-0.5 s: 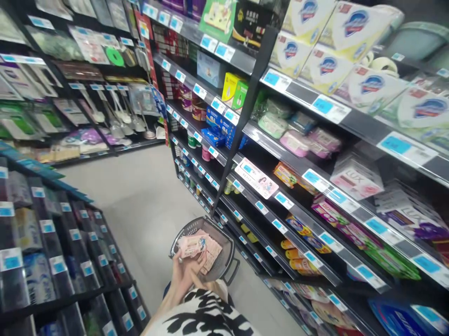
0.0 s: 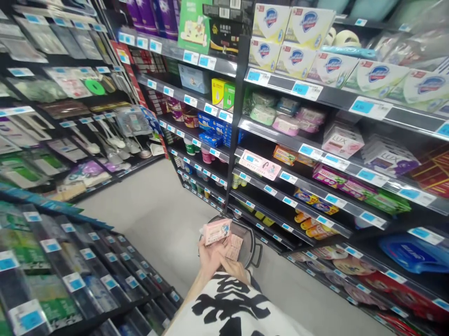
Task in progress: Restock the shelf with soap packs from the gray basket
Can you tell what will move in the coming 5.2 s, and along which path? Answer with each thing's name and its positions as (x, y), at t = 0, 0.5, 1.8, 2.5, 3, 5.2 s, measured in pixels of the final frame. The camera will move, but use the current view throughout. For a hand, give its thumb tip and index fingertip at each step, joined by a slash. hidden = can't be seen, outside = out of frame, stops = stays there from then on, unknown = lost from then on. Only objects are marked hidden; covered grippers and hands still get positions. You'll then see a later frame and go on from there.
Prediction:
pink soap pack: (216, 231) (204, 231) (248, 223) (252, 193) (253, 141) hidden
left hand: (206, 234)/(219, 226) (189, 230)/(211, 231) (237, 215)/(238, 218) (226, 205)/(233, 205) (212, 227)/(218, 228) (200, 262)/(200, 271)

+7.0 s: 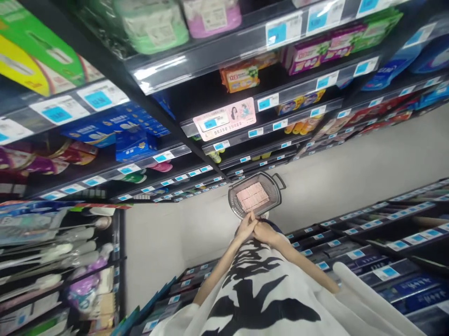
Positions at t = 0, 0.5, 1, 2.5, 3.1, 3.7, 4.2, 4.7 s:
left hand: (256, 219)/(258, 213) (240, 210)/(244, 205) (205, 212)/(210, 211) (231, 197)/(227, 197) stops
right hand: (252, 230)/(252, 220) (234, 219)/(236, 211) unknown

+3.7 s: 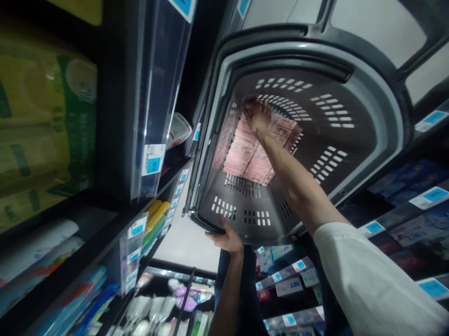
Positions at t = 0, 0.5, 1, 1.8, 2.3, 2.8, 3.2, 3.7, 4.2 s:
left hand: (219, 218)/(212, 225) (219, 218)/(212, 224) (219, 217)/(208, 224) outside unknown

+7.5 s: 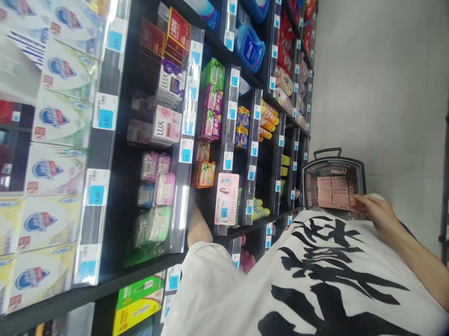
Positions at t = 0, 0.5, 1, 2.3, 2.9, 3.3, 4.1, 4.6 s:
pink soap pack: (338, 172) (338, 172) (338, 172) (338, 172) (336, 173) (334, 175) (356, 204) (360, 222)
right hand: (353, 197)/(355, 202) (363, 202)/(359, 197) (382, 200)/(386, 201) (327, 185)/(330, 182) (336, 174)/(337, 171) (335, 173)/(336, 173) (351, 199)/(349, 199) (355, 207)/(354, 207)

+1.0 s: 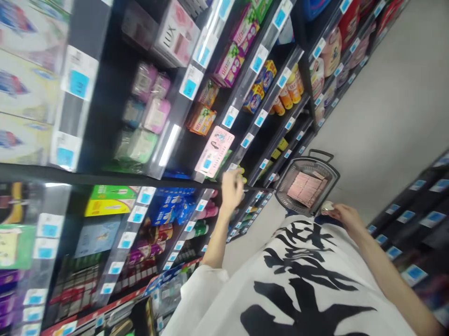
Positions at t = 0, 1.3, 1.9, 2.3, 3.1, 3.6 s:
pink soap pack: (318, 175) (318, 175) (314, 176) (312, 176) (311, 202) (305, 213)
left hand: (240, 181)/(241, 174) (286, 225)/(279, 215) unknown
right hand: (329, 206)/(331, 207) (302, 181)/(305, 180) (314, 176)/(316, 174) (313, 175)/(314, 176) (310, 196)/(309, 196) (309, 202)/(308, 202)

